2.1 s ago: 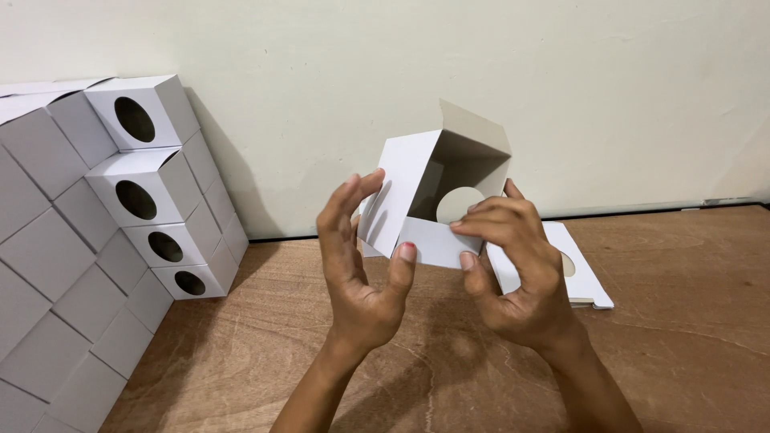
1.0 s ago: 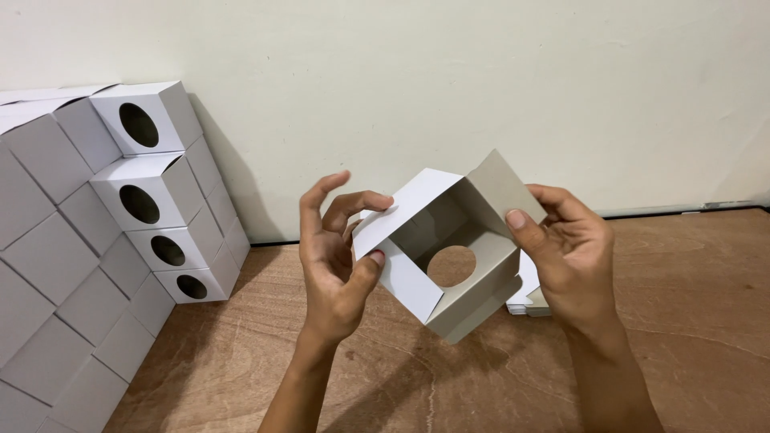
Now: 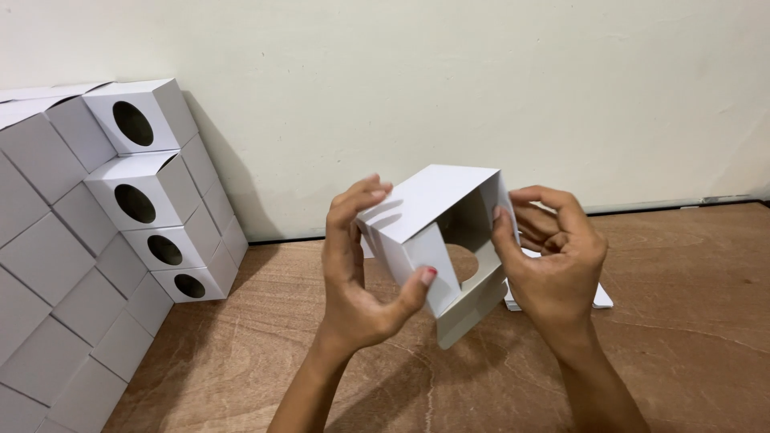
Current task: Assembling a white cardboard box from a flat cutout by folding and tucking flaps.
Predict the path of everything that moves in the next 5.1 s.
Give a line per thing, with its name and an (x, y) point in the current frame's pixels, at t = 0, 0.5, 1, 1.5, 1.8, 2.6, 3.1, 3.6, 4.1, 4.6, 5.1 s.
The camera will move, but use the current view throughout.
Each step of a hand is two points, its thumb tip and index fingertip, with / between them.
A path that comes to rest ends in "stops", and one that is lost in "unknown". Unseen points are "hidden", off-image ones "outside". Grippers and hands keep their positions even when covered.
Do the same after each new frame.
white cardboard box with oval window: (438, 238) (445, 207) (443, 218) (452, 241) (466, 240) (438, 227) (450, 219) (444, 217) (432, 236) stops
left hand: (425, 271)/(379, 192) (409, 225)/(397, 261) (392, 227)/(391, 255) (424, 234)/(389, 263) (399, 285)/(403, 253) (404, 253)/(350, 161) (432, 283)/(384, 173) (424, 279)/(383, 182) (390, 239)/(388, 198) (420, 236)/(397, 198) (401, 233)/(394, 196)
right hand: (495, 213)/(514, 194) (507, 208)/(523, 193) (497, 216)/(510, 224) (500, 219)/(517, 222) (525, 207)/(548, 217) (502, 252)/(521, 191) (542, 231)/(530, 221) (506, 227)/(517, 196) (453, 268)/(450, 245) (425, 269)/(426, 266) (428, 263)/(434, 255)

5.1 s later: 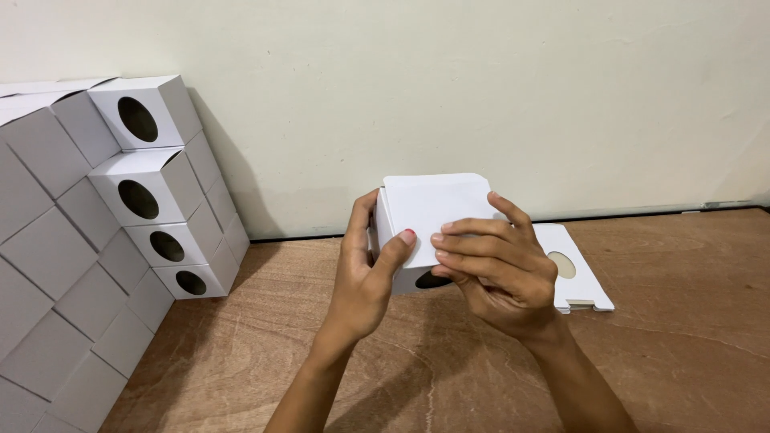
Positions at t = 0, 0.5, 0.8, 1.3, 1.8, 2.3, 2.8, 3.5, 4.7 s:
white cardboard box with oval window: (433, 235) (432, 231) (431, 230) (427, 232) (429, 244) (440, 265) (445, 278) (439, 293) (451, 341)
left hand: (408, 233)/(400, 197) (398, 233)/(395, 195) (388, 234)/(394, 199) (377, 237)/(391, 196) (401, 275)/(386, 201) (436, 312)/(447, 227) (436, 310)/(453, 230) (411, 299)/(437, 241) (419, 250)/(433, 250)
right hand: (434, 264)/(440, 256) (444, 262)/(447, 255) (454, 259)/(462, 253) (469, 274)/(473, 257) (497, 244)/(501, 196) (465, 267)/(458, 246) (473, 265)/(485, 254) (481, 279)/(482, 255) (491, 255)/(483, 252)

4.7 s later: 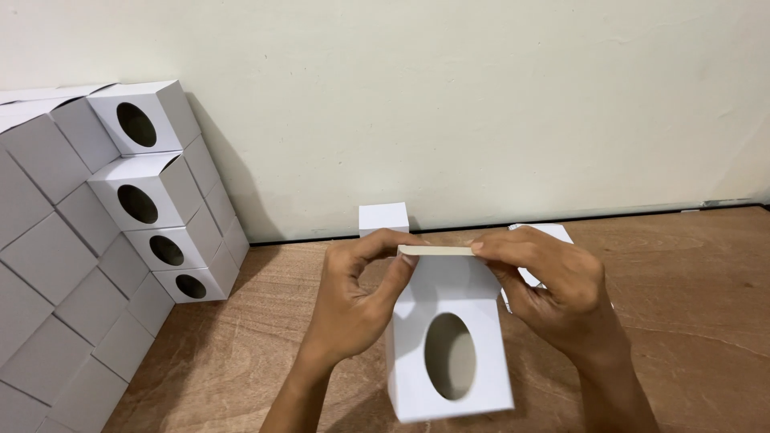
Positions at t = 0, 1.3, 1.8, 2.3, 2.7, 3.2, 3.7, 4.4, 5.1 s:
white cardboard box with oval window: (448, 340) (438, 343) (425, 333) (417, 329) (404, 344) (413, 308) (430, 254) (416, 316) (418, 318)
left hand: (415, 251)/(430, 250) (443, 267)/(452, 279) (428, 260)/(441, 271) (412, 252)/(422, 272) (400, 246)/(413, 264) (406, 237)/(379, 200) (473, 303)/(398, 200) (375, 288)/(444, 255) (374, 255)/(439, 252)
right hand: (488, 254)/(479, 251) (453, 266)/(452, 268) (452, 266)/(451, 263) (469, 259)/(471, 269) (473, 260)/(475, 271) (481, 226)/(497, 260) (489, 207)/(514, 264) (533, 250)/(517, 201) (496, 295)/(500, 283)

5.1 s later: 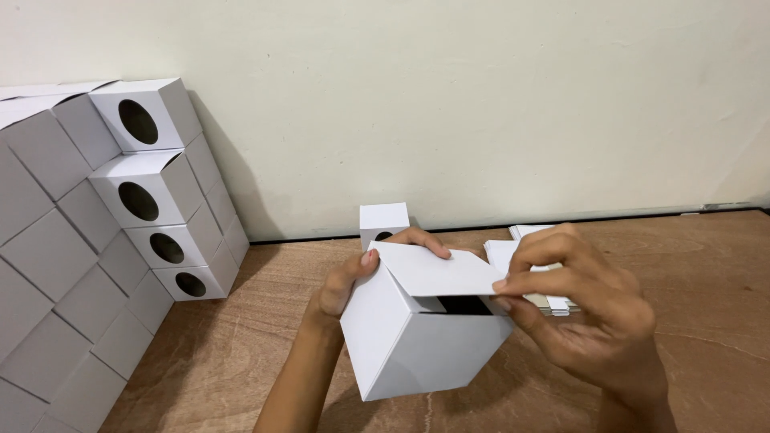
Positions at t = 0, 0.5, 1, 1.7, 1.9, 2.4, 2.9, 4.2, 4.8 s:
white cardboard box with oval window: (421, 320) (428, 324) (426, 330) (424, 325) (422, 318) (418, 312) (431, 285) (441, 271) (466, 220)
left hand: (378, 256)/(442, 254) (368, 255)/(451, 243) (370, 270)/(456, 252) (353, 253)/(446, 245) (341, 246)/(435, 237) (332, 243)/(421, 232) (384, 248)/(430, 218) (387, 273)/(425, 207) (417, 240)/(399, 174)
right hand: (499, 297)/(503, 286) (498, 320)/(487, 295) (485, 317)/(494, 292) (510, 329)/(486, 312) (513, 315)/(495, 285) (504, 309)/(494, 287) (479, 295)/(478, 265) (469, 322)/(465, 213) (520, 193)/(522, 163)

